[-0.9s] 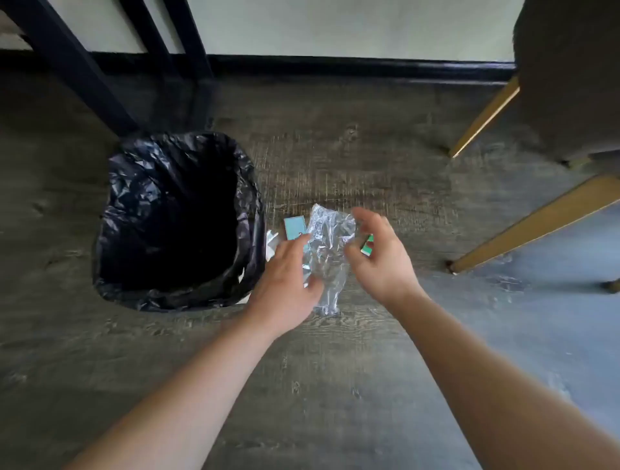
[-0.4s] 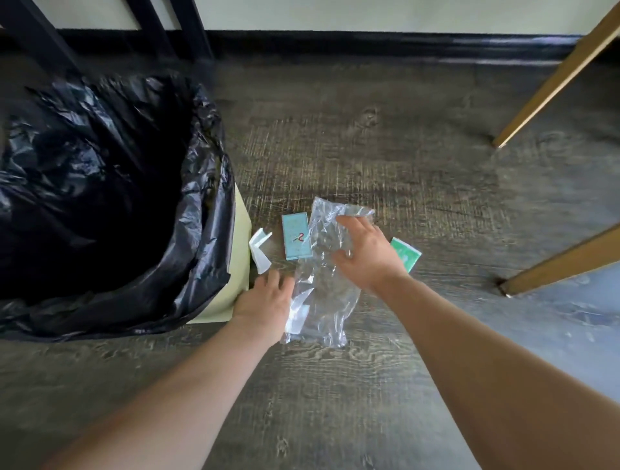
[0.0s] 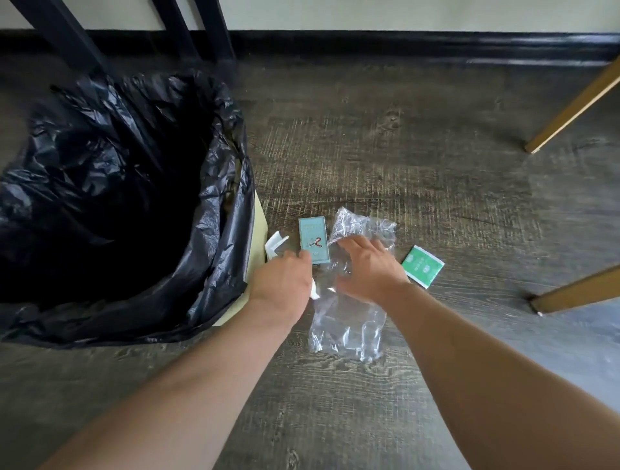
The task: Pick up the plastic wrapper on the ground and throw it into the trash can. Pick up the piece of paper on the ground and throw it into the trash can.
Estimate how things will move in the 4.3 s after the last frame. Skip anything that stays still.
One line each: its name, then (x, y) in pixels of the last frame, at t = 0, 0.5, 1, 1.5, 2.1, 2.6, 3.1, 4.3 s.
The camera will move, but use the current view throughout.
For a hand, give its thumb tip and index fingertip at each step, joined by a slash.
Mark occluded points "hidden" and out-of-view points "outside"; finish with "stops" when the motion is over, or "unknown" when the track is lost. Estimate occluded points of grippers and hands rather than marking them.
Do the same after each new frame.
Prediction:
clear plastic wrapper: (351, 296) (341, 273) outside (142, 209) (183, 203) (183, 203) (183, 203) hidden
crumpled white tissue: (314, 290) (248, 94) (128, 185) hidden hidden hidden hidden hidden
small light blue box: (314, 239) (314, 239) (314, 239) (314, 239) (314, 239) (314, 239) hidden outside
green sachet: (422, 266) (422, 266) (422, 266) (422, 266) (422, 266) (410, 262) (420, 196) hidden
left hand: (289, 271)/(300, 258) (215, 106)/(225, 82) (133, 211)/(122, 157) outside (16, 51)/(41, 20) (355, 153)/(359, 131) (368, 194)/(343, 151) outside
right hand: (335, 276)/(338, 239) (356, 240)/(353, 247) outside (169, 189)/(164, 185) (179, 31)/(146, 47) (412, 270)/(421, 238) (410, 193)/(430, 203) unknown

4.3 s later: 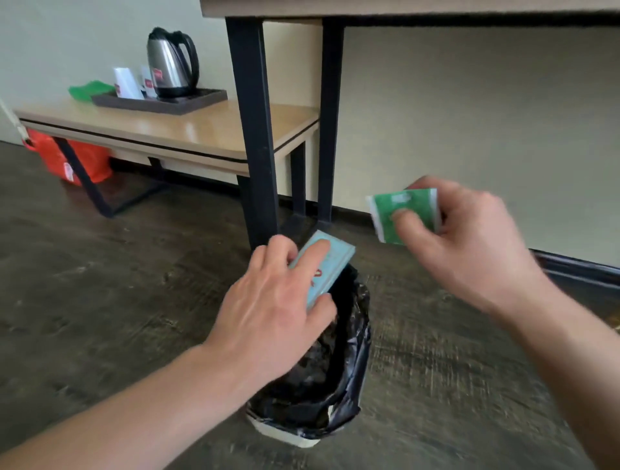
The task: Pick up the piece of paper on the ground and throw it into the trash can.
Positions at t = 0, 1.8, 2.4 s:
green sachet: (404, 213) (305, 357) (305, 357)
left hand: (326, 298)/(323, 250) (311, 354)/(304, 334) (306, 356)/(299, 350)
right hand: (402, 210)/(397, 217) (358, 390)/(361, 387) (332, 256)/(334, 245)

